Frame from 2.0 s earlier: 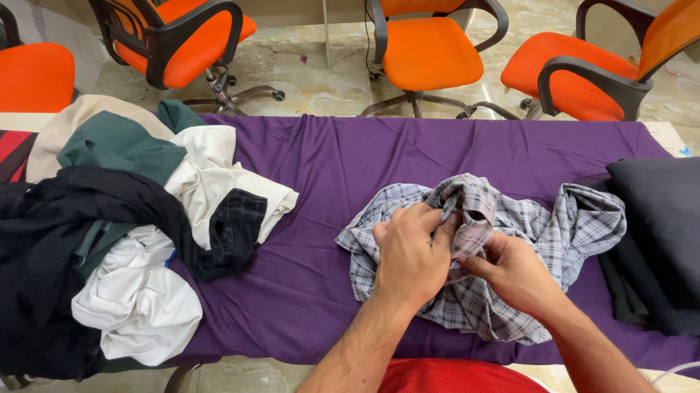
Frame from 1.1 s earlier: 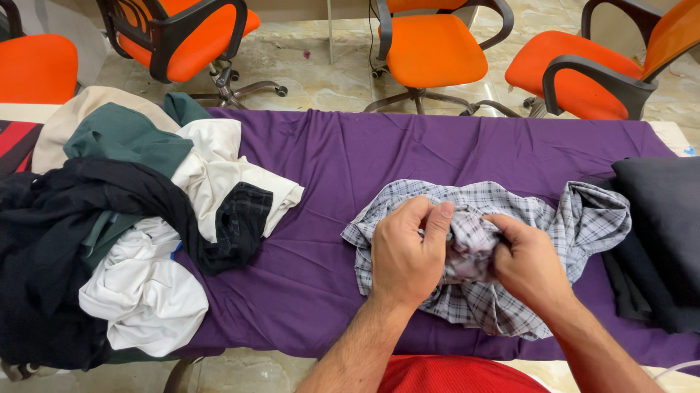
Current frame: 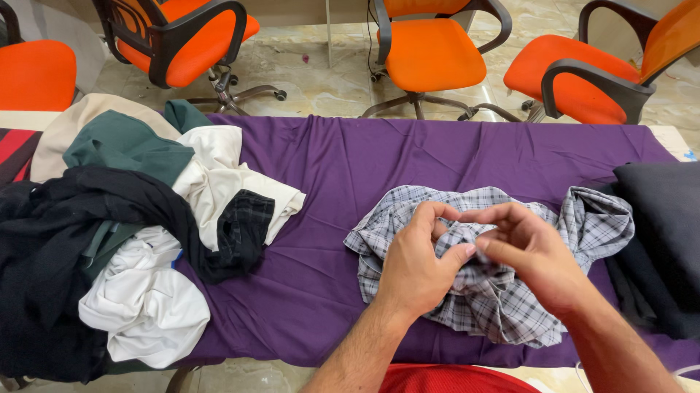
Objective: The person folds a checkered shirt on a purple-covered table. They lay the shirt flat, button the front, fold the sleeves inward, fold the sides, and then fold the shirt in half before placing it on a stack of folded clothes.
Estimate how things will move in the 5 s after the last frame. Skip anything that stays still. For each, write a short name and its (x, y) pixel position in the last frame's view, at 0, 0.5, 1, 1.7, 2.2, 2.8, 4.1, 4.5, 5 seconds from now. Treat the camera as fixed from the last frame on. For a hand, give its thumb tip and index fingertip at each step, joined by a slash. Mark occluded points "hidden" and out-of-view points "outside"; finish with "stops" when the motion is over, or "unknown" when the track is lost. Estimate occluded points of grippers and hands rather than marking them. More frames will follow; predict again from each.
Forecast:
grey checkered shirt: (481, 262) (472, 257) (464, 259) (452, 246) (440, 246) (454, 256) (490, 285) (491, 265) (485, 268)
left hand: (469, 248)/(452, 219) (432, 236)/(427, 224) (444, 241)/(439, 223) (376, 219)/(375, 216) (357, 240)/(362, 244) (305, 255)/(268, 232) (408, 289)/(392, 265) (461, 318)/(459, 308) (424, 301)/(443, 268)
right hand: (483, 242)/(479, 223) (444, 288)/(431, 235) (446, 247)/(440, 250) (399, 259)/(397, 241) (380, 297)/(393, 285) (508, 312)/(505, 286) (479, 341)/(465, 317) (459, 277)/(457, 269) (458, 298)/(447, 274)

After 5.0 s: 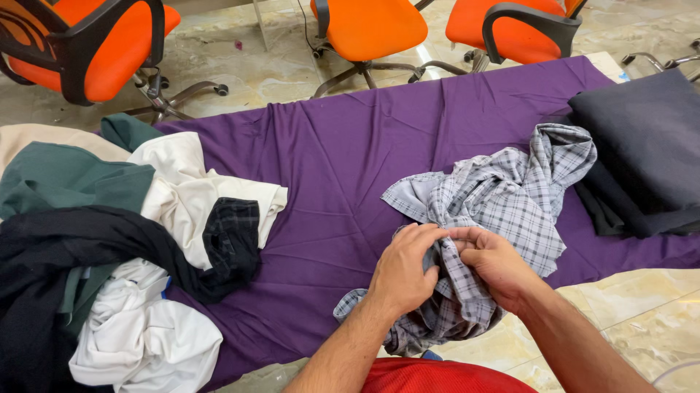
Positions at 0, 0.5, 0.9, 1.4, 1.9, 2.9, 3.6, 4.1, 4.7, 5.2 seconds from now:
grey checkered shirt: (481, 224) (490, 240) (511, 251) (540, 283) (547, 287) (535, 272) (614, 276) outside (410, 173) (389, 189)
left hand: (433, 269)/(444, 233) (455, 207)/(458, 207) (539, 312)/(533, 246) (583, 297)/(596, 284) (605, 334)/(647, 307) (467, 179)/(456, 164) (505, 201)/(497, 139) outside/(691, 239) (338, 71)/(219, 29) (398, 216)/(371, 186)
right hand: (460, 258)/(444, 238) (479, 317)/(474, 245) (573, 327)/(558, 257) (655, 357)/(638, 331) (644, 354)/(632, 335) (649, 302)/(648, 259) outside outside (529, 18)/outside (424, 209)/(423, 178)

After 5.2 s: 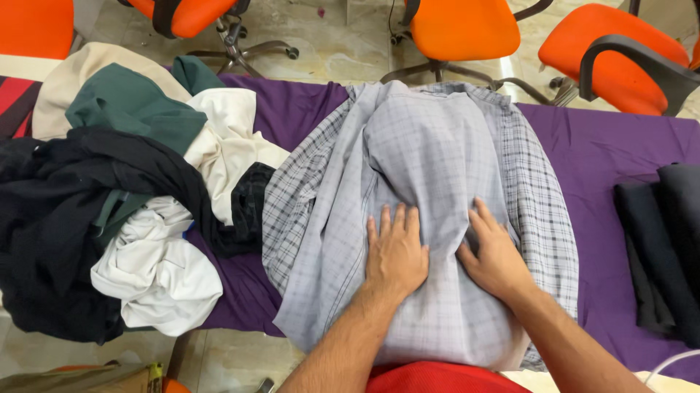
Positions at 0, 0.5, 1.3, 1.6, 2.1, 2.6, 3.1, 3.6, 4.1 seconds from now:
grey checkered shirt: (427, 213) (444, 237) (435, 229) (444, 228) (438, 218) (453, 226) (467, 232) (459, 246) (446, 238)
left hand: (427, 244)/(409, 206) (482, 298)/(477, 287) (525, 299)/(489, 278) (528, 293)/(499, 274) (544, 283)/(519, 264) (502, 213)/(520, 221) (512, 236)/(514, 243) (469, 256)/(484, 256) (482, 313)/(490, 303)
right hand: (456, 244)/(465, 212) (514, 270)/(519, 249) (632, 223)/(617, 225) (692, 214)/outside (545, 269)/(550, 255) (517, 281)/(554, 244) (566, 300)/(578, 275) (569, 334)/(571, 311) (537, 378)/(534, 337)

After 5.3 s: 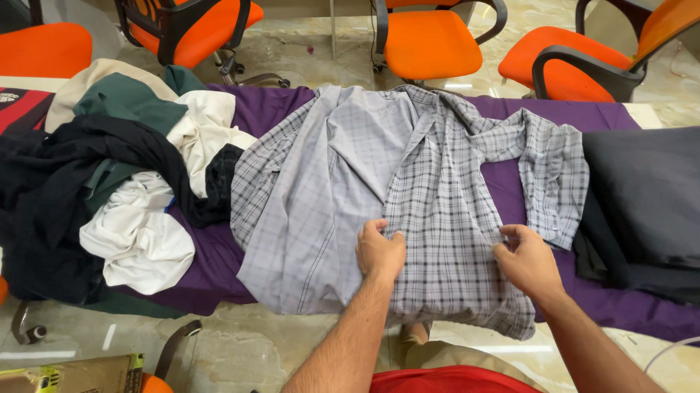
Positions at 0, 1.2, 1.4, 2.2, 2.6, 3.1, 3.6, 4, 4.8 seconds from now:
grey checkered shirt: (394, 202) (398, 191) (404, 191) (402, 195) (400, 203) (401, 192) (404, 200) (404, 195) (382, 178)
left hand: (398, 233)/(380, 223) (421, 172)/(404, 160) (423, 185)/(399, 170) (433, 268)/(413, 255) (420, 268)/(431, 272) (434, 287)/(431, 282) (416, 305)/(402, 308) (387, 272)/(377, 273) (296, 203)/(289, 200)
right hand: (497, 247)/(506, 231) (513, 150)/(518, 159) (517, 160)/(522, 163) (515, 260)/(522, 263) (551, 296)/(544, 287) (554, 286)/(552, 299) (551, 348)/(571, 357) (423, 269)/(423, 256) (325, 197)/(341, 201)

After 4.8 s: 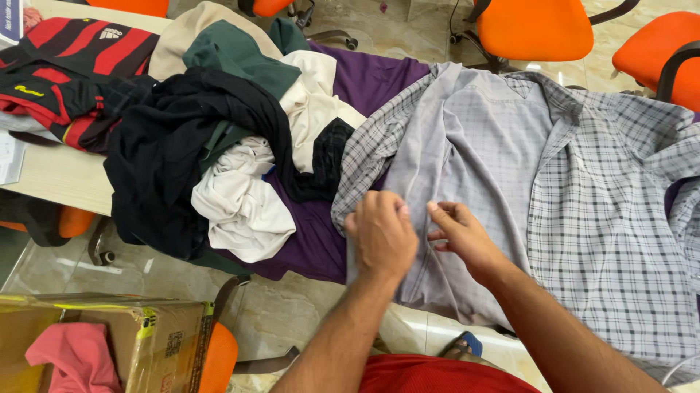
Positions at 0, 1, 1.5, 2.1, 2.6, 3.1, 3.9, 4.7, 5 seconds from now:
grey checkered shirt: (520, 202) (527, 216) (536, 206) (545, 213) (520, 203) (525, 215) (527, 214) (525, 209) (537, 215)
left hand: (408, 209)/(399, 205) (470, 262)/(462, 250) (466, 256)/(427, 227) (442, 284)/(432, 267) (420, 295)/(391, 260) (454, 291)/(453, 264) (387, 294)/(399, 283) (416, 284)/(420, 275) (437, 259)/(433, 237)
right hand: (434, 205)/(437, 207) (474, 257)/(471, 251) (498, 226)/(480, 237) (520, 245)/(473, 218) (471, 275)/(505, 255) (504, 267)/(497, 256) (539, 293)/(535, 288) (516, 287)/(526, 284) (506, 258)/(523, 239)

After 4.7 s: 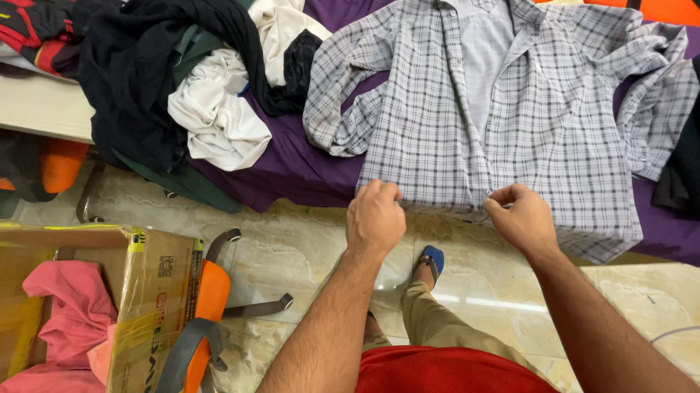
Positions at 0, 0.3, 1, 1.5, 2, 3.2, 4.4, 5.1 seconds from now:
grey checkered shirt: (492, 120) (505, 127) (491, 120) (486, 106) (491, 115) (478, 101) (480, 120) (485, 125)
left hand: (392, 204)/(396, 196) (411, 178)/(407, 158) (391, 133)/(384, 121) (336, 41)/(334, 19) (387, 45)/(378, 34) outside/(413, 23) (392, 5)/(384, 3) (470, 136)/(466, 116)
right hand: (488, 201)/(498, 201) (478, 176)/(495, 160) (451, 92)/(473, 87) (459, 91)/(468, 97) (440, 42)/(460, 43) outside/(469, 2) (490, 27)/(492, 34) (482, 119)/(519, 102)

